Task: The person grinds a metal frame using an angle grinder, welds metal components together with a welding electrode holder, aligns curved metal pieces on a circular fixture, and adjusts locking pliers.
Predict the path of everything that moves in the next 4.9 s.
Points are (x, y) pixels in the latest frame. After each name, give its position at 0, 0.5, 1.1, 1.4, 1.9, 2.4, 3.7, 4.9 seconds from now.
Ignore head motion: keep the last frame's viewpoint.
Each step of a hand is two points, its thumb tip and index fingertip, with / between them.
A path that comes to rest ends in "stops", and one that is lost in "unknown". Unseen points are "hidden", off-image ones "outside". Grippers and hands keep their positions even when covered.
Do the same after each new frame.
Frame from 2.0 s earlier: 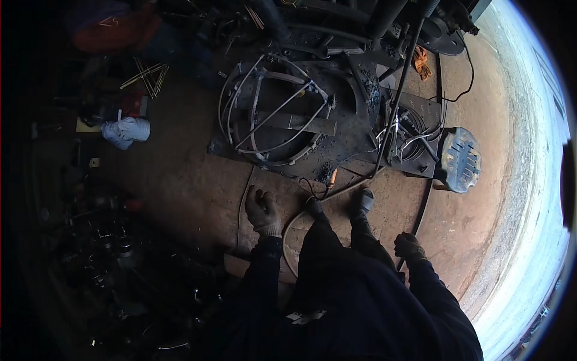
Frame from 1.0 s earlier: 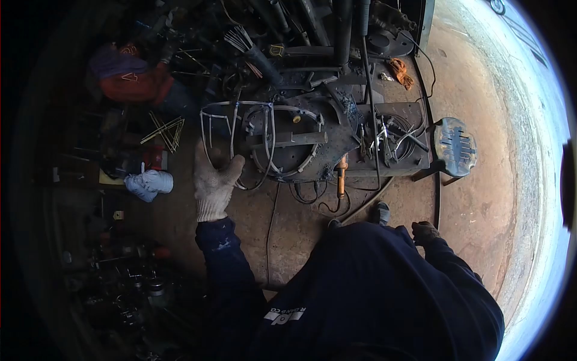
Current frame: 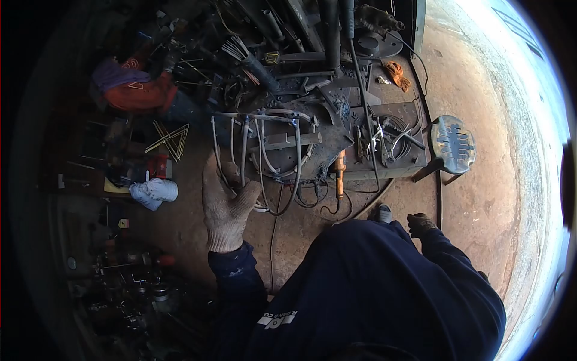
welded wire face-guard frame: (256, 155) (266, 163) (284, 168) (284, 163) (305, 196) (317, 195) (332, 202) (334, 201)
welding electrode holder: (349, 14) (349, 14) hidden hidden hidden hidden (390, 174) (380, 176)
left hand: (258, 187)/(224, 151) (288, 180)/(241, 160) (296, 180)/(252, 170) (305, 167)/(261, 159) (332, 187)/(288, 197) (339, 190)/(304, 203) (340, 202)/(313, 210) (324, 202)/(322, 201)
right hand: (408, 216)/(409, 222) (410, 208)/(412, 213) (395, 128)/(395, 126) (357, 41)/(366, 31) (335, 11)/(340, 9) outside (396, 196)/(393, 183) (386, 194)/(388, 185)

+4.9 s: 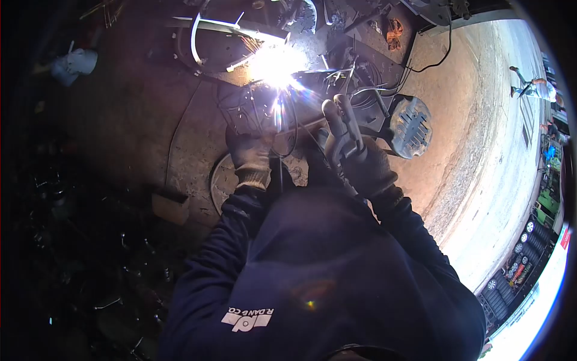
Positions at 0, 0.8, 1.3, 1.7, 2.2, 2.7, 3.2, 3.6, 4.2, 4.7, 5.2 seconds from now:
welded wire face-guard frame: (259, 117) (258, 119) (258, 119) (257, 119) (258, 122) (256, 116) (236, 123) (210, 144) (206, 62) (297, 45) (295, 82)
welding electrode holder: (343, 128) (350, 131) (343, 135) (341, 134) (339, 136) (366, 124) (446, 92) (484, 68) (472, 104) (445, 81) (382, 52)
left hand: (251, 124)/(247, 118) (260, 137)/(245, 120) (270, 134)/(229, 126) (271, 135)/(233, 128) (269, 135)/(243, 127) (271, 129)/(231, 125) (256, 150)/(196, 128) (243, 172)/(133, 162) (278, 129)/(208, 79) (319, 115)/(350, 78) (321, 130)/(348, 88)
right hand: (339, 155)/(346, 144) (340, 162)/(345, 136) (341, 163)/(347, 137) (339, 162)/(345, 135) (331, 156)/(332, 137) (357, 148)/(360, 134) (423, 111)/(428, 99) (466, 82)/(464, 69) (440, 117)/(432, 95) (416, 134)/(386, 75) (353, 98)/(354, 92)

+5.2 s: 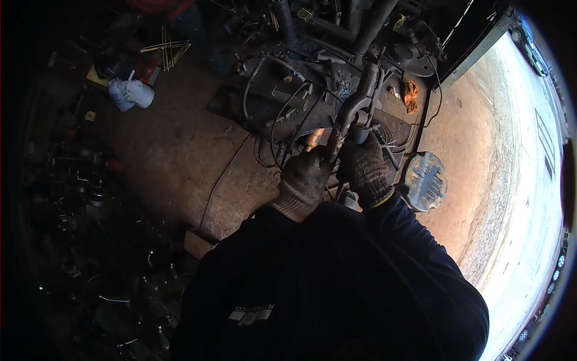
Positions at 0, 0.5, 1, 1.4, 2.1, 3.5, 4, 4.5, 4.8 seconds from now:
welded wire face-guard frame: (302, 131) (319, 149) (321, 128) (337, 136) (330, 101) (270, 129) (287, 135) (280, 126) (281, 131)
welding electrode holder: (355, 106) (363, 115) (421, 154) (418, 152) (416, 154) (417, 161) stops
left hand: (321, 163)/(331, 131) (316, 161)/(298, 131) (304, 164)/(276, 109) (308, 163)/(289, 109) (305, 141)/(280, 111) (283, 131)/(328, 147) (280, 134)/(317, 141) (291, 138)/(333, 150) (304, 152)/(340, 151)
right hand: (339, 140)/(341, 137) (350, 147)/(354, 138) (396, 168)/(398, 156) (393, 169)/(396, 162) (397, 171)/(398, 166) (397, 175)/(397, 171) stops

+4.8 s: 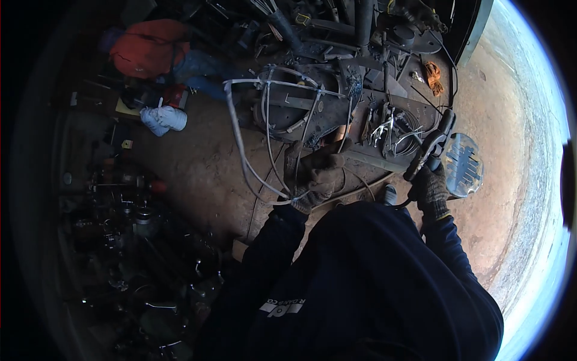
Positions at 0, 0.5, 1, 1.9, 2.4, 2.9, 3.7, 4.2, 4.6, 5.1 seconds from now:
welded wire face-guard frame: (288, 135) (288, 87) (262, 87) (230, 126) (213, 142) (201, 161) (250, 229) (352, 295) (352, 319) hidden
welding electrode holder: (433, 143) (432, 145) (429, 53) outside outside stops
left hand: (314, 151)/(348, 145) (270, 126)/(285, 111) (250, 137)/(252, 116) (226, 164)/(208, 159) (216, 173)/(195, 169) (203, 186)/(187, 179) (258, 249)/(267, 242) (357, 298)/(367, 292) (356, 323)/(365, 318) (361, 330)/(365, 334)
right hand: (418, 161)/(419, 158) (418, 163)/(421, 160) (423, 76)/(424, 70) outside (386, 31)/(394, 25) (389, 174)/(399, 161) (398, 165)/(397, 161) (373, 184)/(372, 181) (361, 217)/(360, 214) (357, 236)/(356, 233)

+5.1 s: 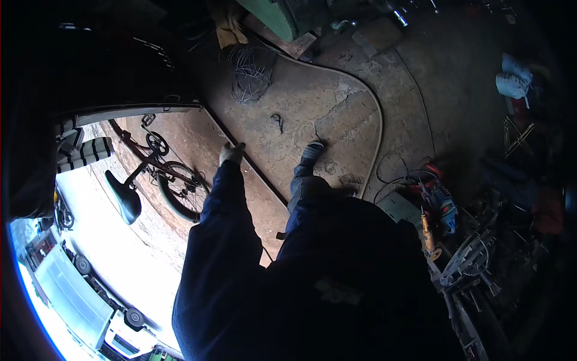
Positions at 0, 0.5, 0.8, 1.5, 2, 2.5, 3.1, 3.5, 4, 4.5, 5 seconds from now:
U-shaped metal rod: hidden hidden hidden hidden hidden hidden (376, 275) (380, 278) (395, 296) (400, 298) (401, 310)
left hand: (244, 146)/(229, 143) (278, 148)/(266, 143) (292, 144)/(287, 152) (387, 150)/(386, 146) (409, 208)/(410, 207) (423, 180)/(423, 183) (424, 187)/(422, 181) (421, 199)/(420, 193) (414, 201)/(415, 193) (397, 185)/(401, 175) (413, 224)/(413, 215)
right hand: (394, 235)/(395, 234) (391, 228)/(392, 227) (388, 229)/(389, 227) (339, 266)/(329, 267) (366, 281)/(359, 280) (366, 271)/(359, 269) (377, 281)/(370, 277) (379, 284)/(373, 280) (396, 296)/(395, 293) (401, 298)/(398, 295) (399, 310)/(399, 308)

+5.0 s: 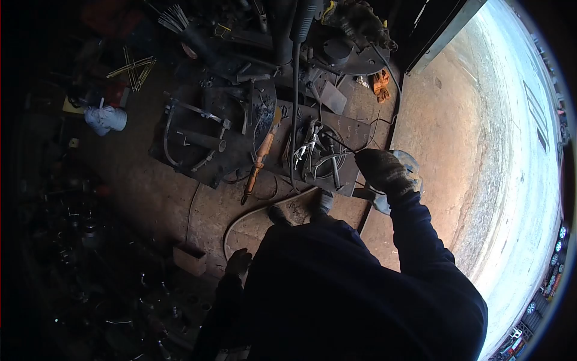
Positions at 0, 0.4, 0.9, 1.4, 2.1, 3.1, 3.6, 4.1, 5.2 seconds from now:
U-shaped metal rod: (361, 152) (397, 189) (220, 234) (190, 225) (180, 199) (167, 191) (165, 188) (158, 182) (164, 173)
left hand: (250, 256)/(247, 248) (247, 244)/(246, 233) (185, 226)/(193, 207) (161, 202)/(162, 188) (160, 170)/(164, 159) (161, 139)/(165, 127) (177, 143)/(182, 123) (167, 139)/(173, 121) (158, 137)/(172, 120)
right hand: (361, 162)/(359, 157) (419, 155)/(403, 146) (252, 206)/(255, 188) (218, 216)/(220, 202) (211, 200)/(214, 192) (194, 190)/(203, 185) (196, 181)/(199, 182) (185, 175)/(191, 171) (200, 168)/(205, 168)

